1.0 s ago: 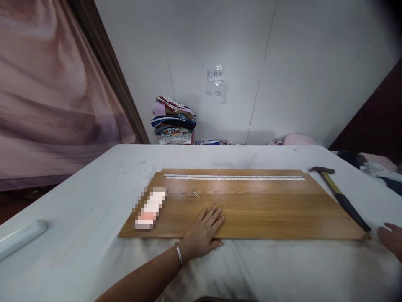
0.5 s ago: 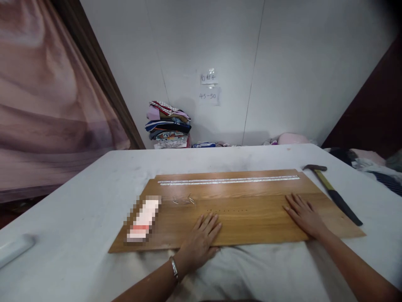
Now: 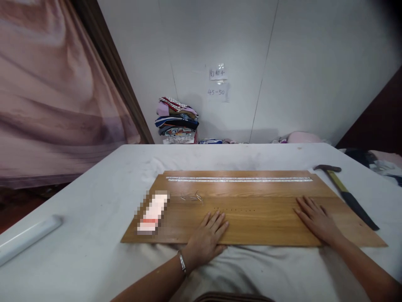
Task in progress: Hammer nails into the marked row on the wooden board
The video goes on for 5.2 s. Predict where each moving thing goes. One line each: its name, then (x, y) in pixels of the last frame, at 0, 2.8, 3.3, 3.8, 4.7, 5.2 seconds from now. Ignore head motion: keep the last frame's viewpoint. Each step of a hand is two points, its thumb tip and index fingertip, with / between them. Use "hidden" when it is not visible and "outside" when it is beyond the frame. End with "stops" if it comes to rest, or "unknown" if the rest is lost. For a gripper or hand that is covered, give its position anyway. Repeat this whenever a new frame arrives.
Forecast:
claw hammer with yellow and black handle: (344, 191) (344, 191) (344, 191) (352, 195) (261, 241) (248, 227)
left hand: (225, 250)/(229, 224) (185, 199)/(185, 202) (182, 200)/(183, 202) (181, 201)/(185, 199) (210, 209)/(213, 209) (225, 215)/(227, 206)

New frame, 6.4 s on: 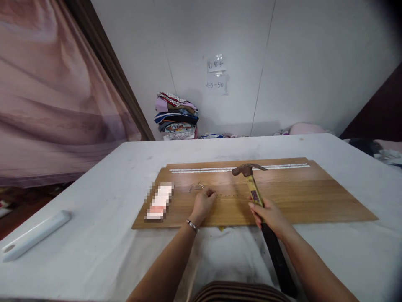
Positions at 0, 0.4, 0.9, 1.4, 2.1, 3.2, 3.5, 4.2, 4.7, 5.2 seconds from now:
claw hammer with yellow and black handle: (259, 209) (258, 218) (256, 221) (253, 222) (246, 222) (243, 220) stops
left hand: (214, 194)/(215, 195) (214, 192)/(215, 195) (215, 193)/(216, 195) (216, 194)/(218, 195) (217, 194)/(219, 196) (217, 194)/(219, 196) (217, 195)/(219, 196) (217, 195)/(219, 196) (217, 195)/(219, 195) (211, 208)/(214, 207)
right hand: (248, 203)/(248, 200) (247, 217)/(246, 212) (246, 220)/(251, 222) (243, 221)/(246, 222) (241, 221)/(237, 200) (238, 219)/(236, 200) (238, 218)/(236, 200) (237, 218)/(234, 200) stops

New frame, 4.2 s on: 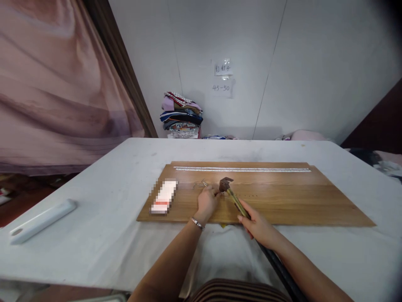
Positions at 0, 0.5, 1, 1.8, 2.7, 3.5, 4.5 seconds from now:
left hand: (219, 193)/(221, 195) (219, 194)/(221, 194) (213, 205)/(217, 205) (217, 210)/(219, 210) stops

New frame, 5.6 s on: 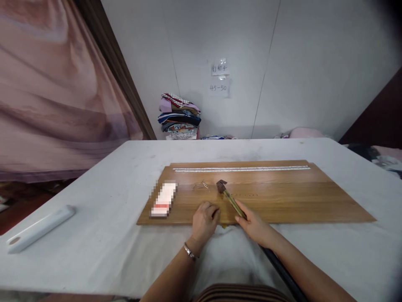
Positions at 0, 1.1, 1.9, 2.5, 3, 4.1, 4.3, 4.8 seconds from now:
left hand: (218, 210)/(220, 211) (218, 210)/(220, 211) (239, 207)/(242, 211) stops

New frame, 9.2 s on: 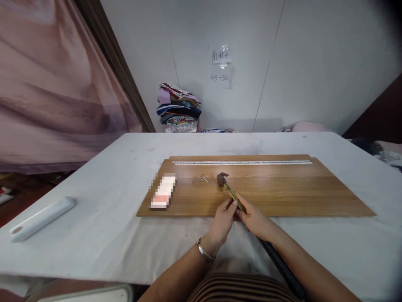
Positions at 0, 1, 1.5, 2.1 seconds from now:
claw hammer with yellow and black handle: (243, 210) (234, 197) (193, 203) (202, 201)
left hand: (241, 201)/(243, 204) (230, 171)/(228, 175) (212, 186)/(211, 188) (216, 188)/(215, 184)
right hand: (236, 209)/(230, 192) (228, 199)/(225, 175) (254, 197)/(247, 192) (221, 243)/(210, 244)

